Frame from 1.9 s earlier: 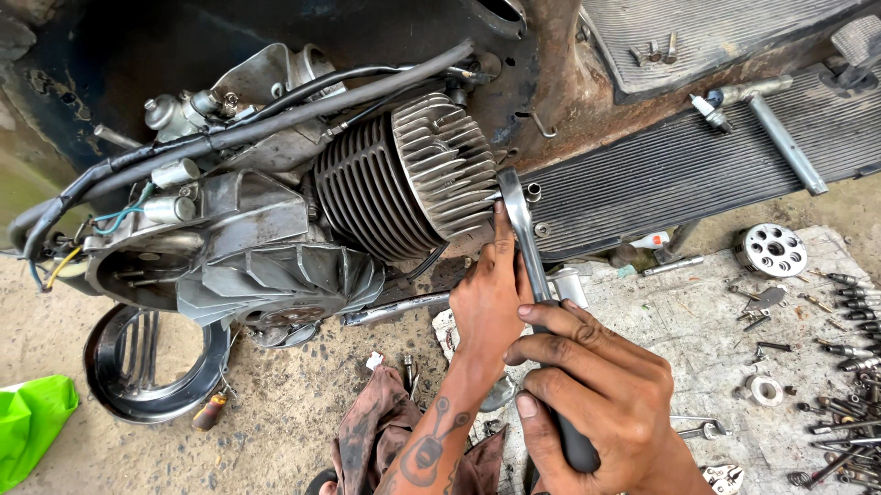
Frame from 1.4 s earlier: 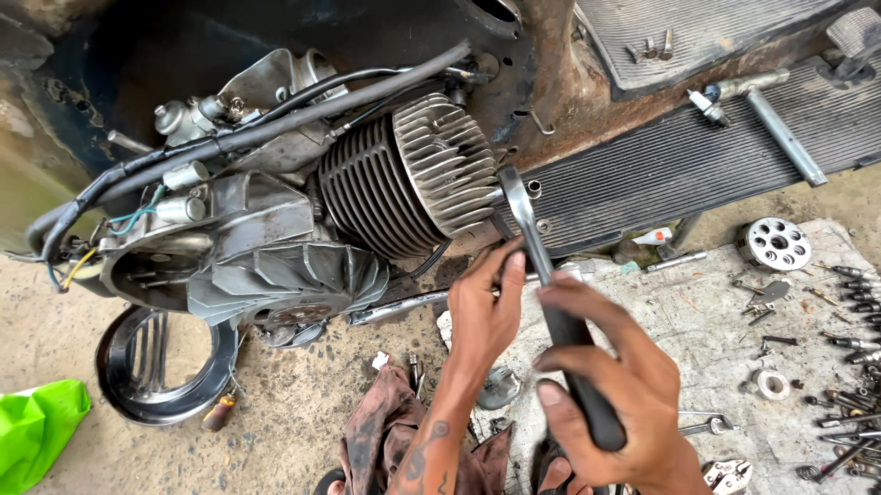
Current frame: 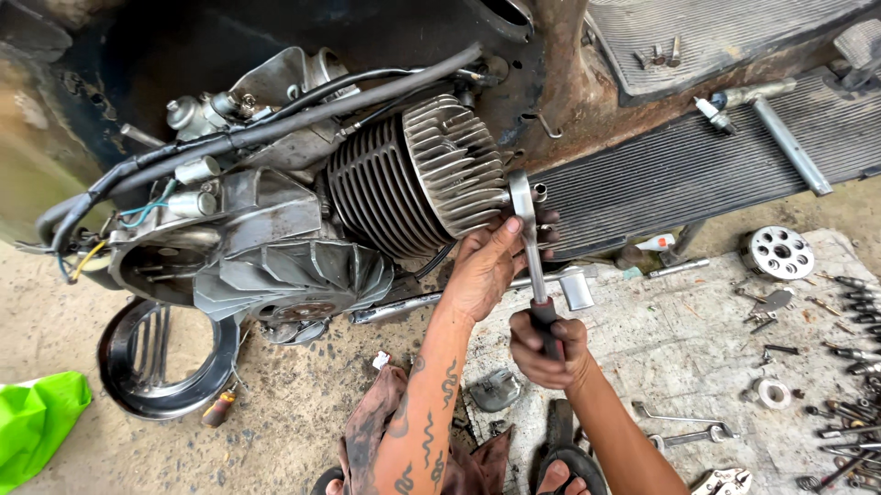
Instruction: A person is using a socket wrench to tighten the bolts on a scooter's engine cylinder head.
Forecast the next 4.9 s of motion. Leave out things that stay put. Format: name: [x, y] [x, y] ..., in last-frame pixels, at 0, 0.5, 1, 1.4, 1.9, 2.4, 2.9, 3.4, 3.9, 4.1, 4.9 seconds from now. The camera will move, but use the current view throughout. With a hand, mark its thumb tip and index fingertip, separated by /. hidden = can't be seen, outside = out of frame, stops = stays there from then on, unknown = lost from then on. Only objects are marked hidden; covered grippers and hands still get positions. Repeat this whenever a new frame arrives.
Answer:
ratchet socket wrench with black and red handle: [537, 279] [537, 278] [545, 288] [547, 291] [546, 295] [531, 273] [537, 287] stops
left hand: [523, 220]/[535, 210] [544, 224]/[544, 220] [618, 181]/[561, 197] [599, 192]/[560, 192] [589, 177]/[548, 179] [532, 181]/[525, 187] [540, 186]/[502, 191] [541, 181]/[503, 190] [544, 175]/[502, 189] [541, 179]/[496, 192] [535, 198]/[525, 186]
right hand: [562, 326]/[530, 347] [557, 331]/[550, 338] [564, 345]/[558, 349] [566, 349]/[561, 354] [558, 336]/[555, 352] [539, 305]/[520, 313] [561, 342]/[557, 350] [559, 340]/[556, 351] [559, 333]/[561, 349] [557, 335]/[559, 349] [556, 352]/[548, 355]

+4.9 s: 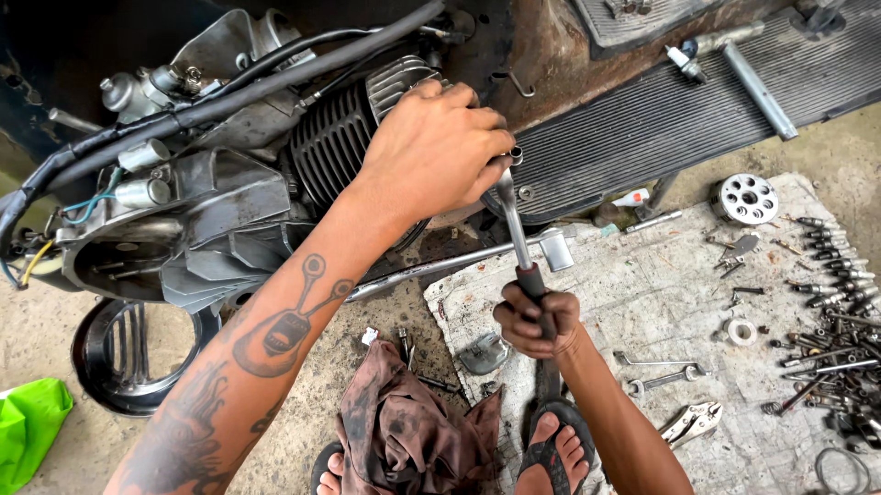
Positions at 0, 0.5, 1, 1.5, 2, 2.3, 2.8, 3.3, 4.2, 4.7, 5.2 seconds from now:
ratchet socket wrench with black and red handle: [522, 250] [527, 251] [527, 253] [525, 250] [524, 248] [522, 247] [521, 246] [526, 259] [526, 181] [508, 183] [501, 168]
left hand: [508, 162]/[497, 149] [511, 161]/[484, 159] [510, 146]/[478, 155] [511, 144]/[480, 152] [511, 138]/[477, 148] [510, 137]/[475, 150] [512, 139]/[476, 148] [458, 72]/[447, 81] [342, 37]/[394, 60] [377, 28]/[410, 48] [405, 37]/[435, 36]
right hand: [538, 316]/[530, 319] [549, 300]/[540, 308] [548, 304]/[540, 312] [549, 302]/[540, 311] [551, 298]/[539, 308] [551, 294]/[538, 307] [549, 296]/[539, 305] [508, 263]/[503, 234] [507, 95]/[507, 59] [465, 93]/[468, 77] [460, 89]/[452, 76]

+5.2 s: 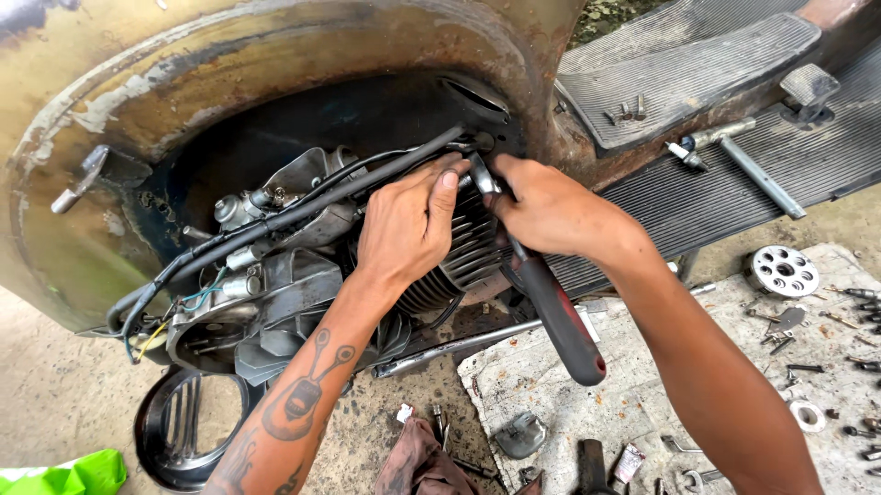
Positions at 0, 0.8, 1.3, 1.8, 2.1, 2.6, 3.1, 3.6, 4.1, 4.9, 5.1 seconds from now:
ratchet socket wrench with black and red handle: [526, 258] [517, 273] [513, 274] [477, 269] [468, 251] [496, 278] [511, 277] [530, 245] [513, 269] [513, 268] [522, 240]
left hand: [445, 171]/[468, 164] [481, 190]/[496, 168] [477, 194]/[488, 169] [441, 208]/[462, 162] [437, 210]/[467, 157] [439, 211]/[467, 164] [435, 201]/[470, 164] [446, 189]/[481, 159] [445, 199]/[485, 155] [445, 199]/[466, 152] [440, 193]/[469, 140]
right hand: [489, 200]/[482, 187] [506, 222]/[492, 190] [478, 391]/[493, 374] [490, 347]/[496, 355] [466, 281]/[479, 316] [490, 372]/[498, 378] [498, 395]/[498, 389] [525, 346]/[520, 365] [503, 391]/[505, 395] [516, 371]/[502, 381] [534, 323]/[515, 357]

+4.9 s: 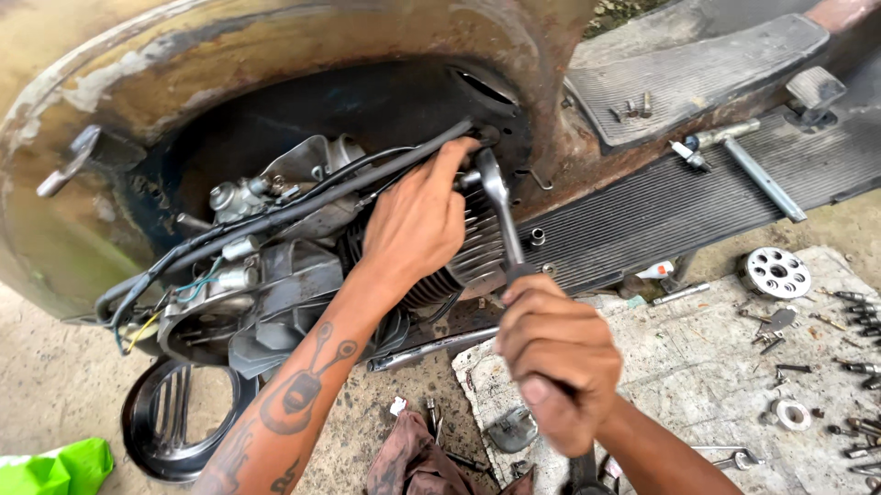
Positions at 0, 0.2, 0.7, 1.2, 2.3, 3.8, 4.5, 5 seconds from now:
ratchet socket wrench with black and red handle: [520, 272] [533, 245] [538, 269] [535, 245] [382, 145] [476, 110] [507, 278] [527, 264]
left hand: [447, 196]/[470, 148] [443, 190]/[474, 136] [453, 184]/[482, 148] [450, 188]/[474, 159] [457, 188]/[456, 157] [465, 185]/[472, 180] [457, 182]/[464, 169] [459, 178]/[467, 162]
right hand: [523, 381]/[505, 388] [546, 335]/[521, 365] [554, 383]/[528, 393] [506, 338]/[502, 372] [308, 44]/[383, 138] [366, 66]/[436, 123] [540, 439]/[491, 351] [509, 243]/[502, 205]

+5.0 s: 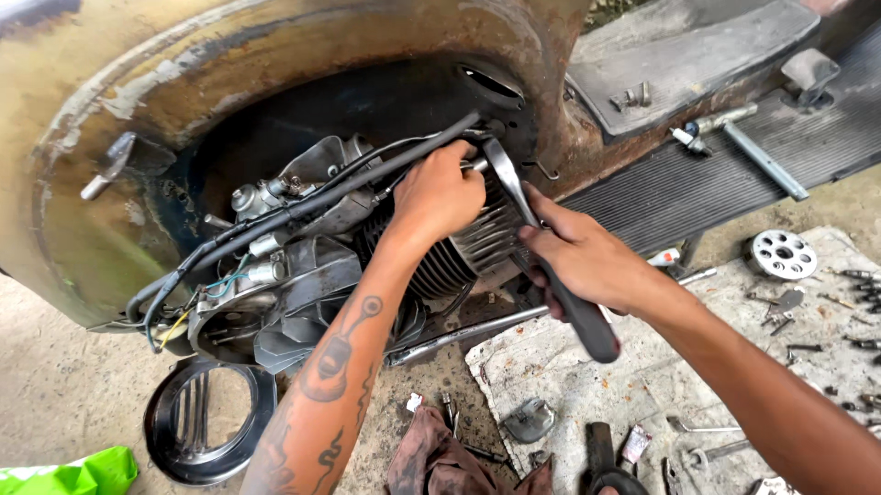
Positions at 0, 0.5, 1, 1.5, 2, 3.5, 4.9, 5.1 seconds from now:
ratchet socket wrench with black and red handle: [544, 247] [532, 251] [519, 260] [489, 264] [497, 247] [465, 215] [504, 238] [497, 233]
left hand: [473, 169]/[479, 155] [483, 172]/[477, 154] [477, 177]/[479, 173] [476, 169]/[472, 178] stops
right hand: [526, 228]/[516, 193] [506, 243]/[509, 192] [521, 428]/[531, 257] [492, 347]/[488, 350] [501, 318]/[479, 327] [455, 244]/[439, 255] [497, 321]/[490, 330] [482, 317]/[483, 324]

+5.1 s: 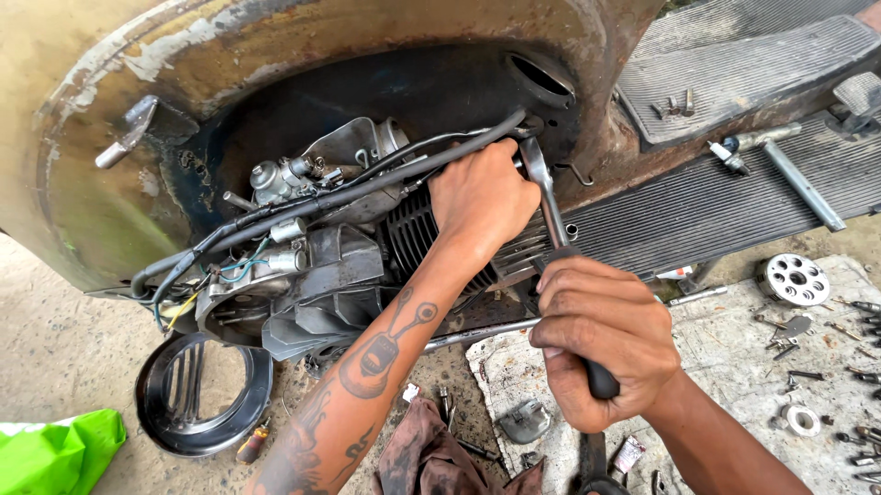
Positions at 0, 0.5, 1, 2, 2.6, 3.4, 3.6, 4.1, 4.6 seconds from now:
ratchet socket wrench with black and red handle: [563, 252] [554, 243] [549, 232] [545, 225] [567, 240] [650, 279] [654, 348] [622, 419] [546, 469]
left hand: [520, 177]/[516, 180] [520, 179]/[517, 181] [525, 170]/[517, 182] [527, 164]/[517, 179] [518, 182]/[520, 179] [526, 180]/[558, 160] [529, 180]/[558, 168] [618, 355]/[591, 312] [506, 433]/[516, 418]
right hand: [543, 344]/[535, 347] [537, 321]/[527, 338] [533, 303]/[520, 320] [535, 286]/[521, 306] [546, 320]/[524, 289] [653, 301]/[614, 249] [647, 375]/[623, 309] [621, 463]/[605, 397] [537, 425]/[525, 448]

